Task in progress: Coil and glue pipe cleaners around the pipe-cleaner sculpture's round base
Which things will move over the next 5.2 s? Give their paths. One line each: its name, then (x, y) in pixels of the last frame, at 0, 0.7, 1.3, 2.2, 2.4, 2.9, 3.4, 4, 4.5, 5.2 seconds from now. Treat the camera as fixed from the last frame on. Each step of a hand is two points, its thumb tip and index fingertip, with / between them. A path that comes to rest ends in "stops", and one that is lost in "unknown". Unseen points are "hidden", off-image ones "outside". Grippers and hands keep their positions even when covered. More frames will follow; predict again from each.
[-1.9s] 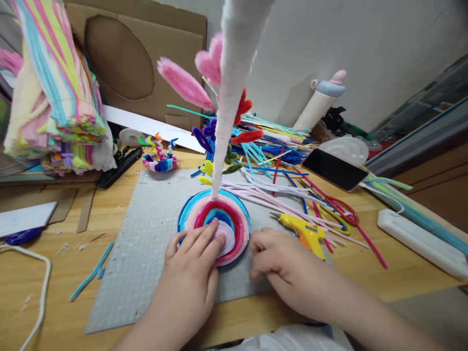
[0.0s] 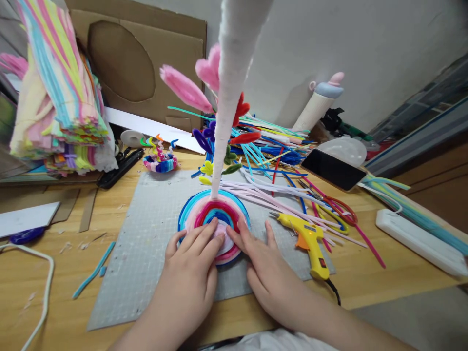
left hand: (207, 261)/(229, 235) (207, 260)/(228, 234) (196, 264)/(220, 258) (211, 286)/(221, 261) (215, 284)/(223, 257) (212, 287)/(225, 263) (211, 289)/(224, 262) stops
right hand: (257, 267)/(231, 224) (232, 245)/(218, 221) (231, 246)/(216, 226) (230, 247)/(215, 228) (230, 249)/(215, 228) (212, 276)/(209, 230) (212, 287)/(212, 232) (224, 276)/(222, 233) (299, 268)/(290, 260) (288, 181)/(289, 185)

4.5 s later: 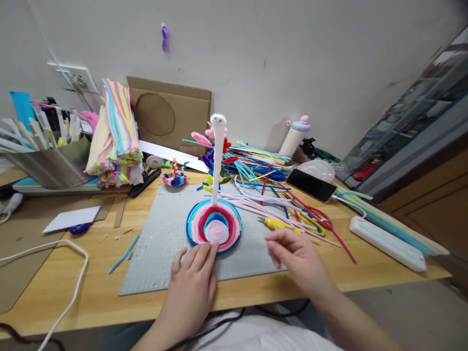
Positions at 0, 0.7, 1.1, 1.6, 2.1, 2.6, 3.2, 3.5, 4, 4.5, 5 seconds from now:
pale pink pipe cleaner: hidden hidden hidden (252, 181) (251, 193) (232, 234) (216, 242) (214, 239) (209, 241) stops
left hand: (208, 266)/(221, 245) (209, 265)/(220, 244) (208, 263)/(221, 242) (208, 264)/(221, 243) (205, 265)/(218, 244) (204, 245)/(206, 239) (208, 240)/(208, 243) (206, 242)/(208, 240) (206, 241)/(207, 245) (203, 240)/(207, 244) (204, 238)/(202, 250)
right hand: (268, 241)/(266, 241) (270, 190)/(272, 194) (244, 182)/(246, 185) (248, 172)/(244, 172) (263, 207)/(243, 198) (237, 232)/(231, 238) (219, 236)/(216, 240) (220, 236)/(217, 240) (213, 237)/(212, 244) (213, 237)/(210, 243) (207, 251)/(210, 239)

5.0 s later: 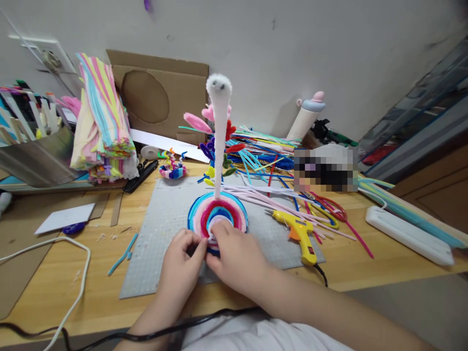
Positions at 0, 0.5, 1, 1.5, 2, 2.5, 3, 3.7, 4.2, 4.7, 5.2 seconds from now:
left hand: (206, 238)/(205, 250) (206, 238)/(205, 251) (207, 237)/(206, 250) (207, 237)/(206, 250) (207, 237)/(208, 246) (206, 238)/(208, 246) (207, 245)/(207, 241) stops
right hand: (210, 251)/(213, 238) (211, 244)/(213, 238) (210, 244)/(209, 238) (210, 241)/(212, 240) (210, 242)/(213, 244) (212, 242)/(215, 247) (210, 239)/(214, 246) (207, 237)/(211, 244) (212, 238)/(213, 244) (210, 242)/(212, 244) (210, 241)/(216, 243)

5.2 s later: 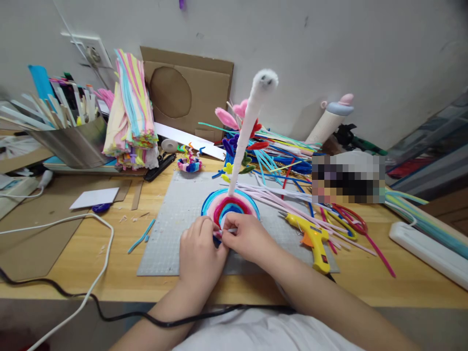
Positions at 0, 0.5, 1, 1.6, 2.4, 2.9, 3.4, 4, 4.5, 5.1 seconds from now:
yellow hot glue gun: (314, 237) (314, 237) (314, 237) (314, 237) (314, 237) (314, 237) (314, 237) (314, 237) (314, 237) (298, 241)
pale pink pipe cleaner: (219, 233) (223, 234) (229, 236) (262, 268) (248, 265) (223, 241) (255, 259) (229, 236) (247, 201) (245, 198)
left hand: (218, 236)/(219, 234) (221, 236)/(222, 238) (224, 238)/(225, 245) stops
right hand: (222, 234)/(228, 237) (228, 235)/(230, 237) (230, 236)/(233, 239) (227, 238)/(228, 248) (227, 241)/(228, 254) (230, 248)/(231, 254) (229, 242)/(231, 248) (242, 229)/(243, 234) (250, 203)/(249, 208) (290, 242)/(304, 240)

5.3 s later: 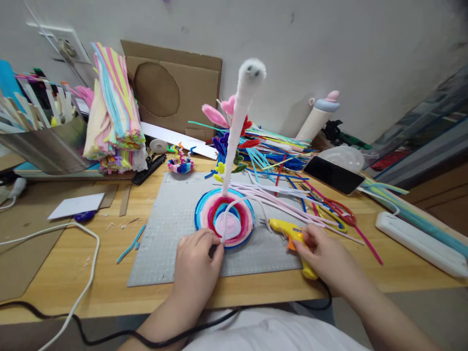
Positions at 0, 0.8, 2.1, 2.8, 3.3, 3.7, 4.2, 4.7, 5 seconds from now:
yellow hot glue gun: (298, 241) (343, 235) (316, 245) stops
pale pink pipe cleaner: (241, 199) (258, 203) (208, 198) (180, 203) (182, 203) (176, 203) (181, 207) (178, 202) (183, 203)
left hand: (218, 244)/(221, 247) (220, 241)/(221, 248) (211, 237)/(221, 233) (213, 246)/(221, 242) (214, 241)/(217, 239) (212, 243)/(214, 241) (212, 240)/(213, 246) (211, 244)/(212, 246) (212, 240)/(212, 247)
right hand: (295, 241)/(304, 246) (344, 241)/(360, 260) (222, 240)/(217, 242) (224, 240)/(217, 238) (222, 240)/(217, 239) (222, 239)/(219, 243) (222, 242)/(221, 249) stops

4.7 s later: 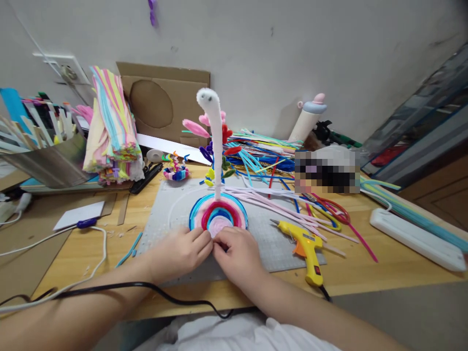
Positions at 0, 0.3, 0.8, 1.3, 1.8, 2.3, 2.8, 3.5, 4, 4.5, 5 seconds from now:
yellow hot glue gun: (307, 244) (307, 244) (307, 244) (307, 244) (307, 244) (307, 244) (307, 244) (307, 244) (306, 244) (312, 245) (284, 209)
pale pink pipe cleaner: (172, 209) (177, 209) (170, 213) (181, 218) (173, 212) (176, 212) (148, 269) (161, 271) (147, 269) (149, 260) (146, 259)
left hand: (205, 248)/(206, 250) (206, 244)/(206, 251) (205, 247)/(206, 247) (209, 246)/(207, 249) (200, 244)/(203, 247) (191, 242)/(198, 242) (201, 233)/(201, 238) (176, 213)/(175, 208) (203, 256)/(214, 244) (199, 250)/(217, 244) (200, 251)/(217, 245)
right hand: (216, 243)/(219, 253) (216, 246)/(216, 252) (218, 243)/(217, 248) (216, 244)/(218, 252) (215, 246)/(215, 252) (232, 244)/(218, 238) (233, 253)/(214, 243) (240, 255)/(218, 239) (303, 251)/(323, 272) (312, 248)/(304, 250) (272, 220)/(269, 217)

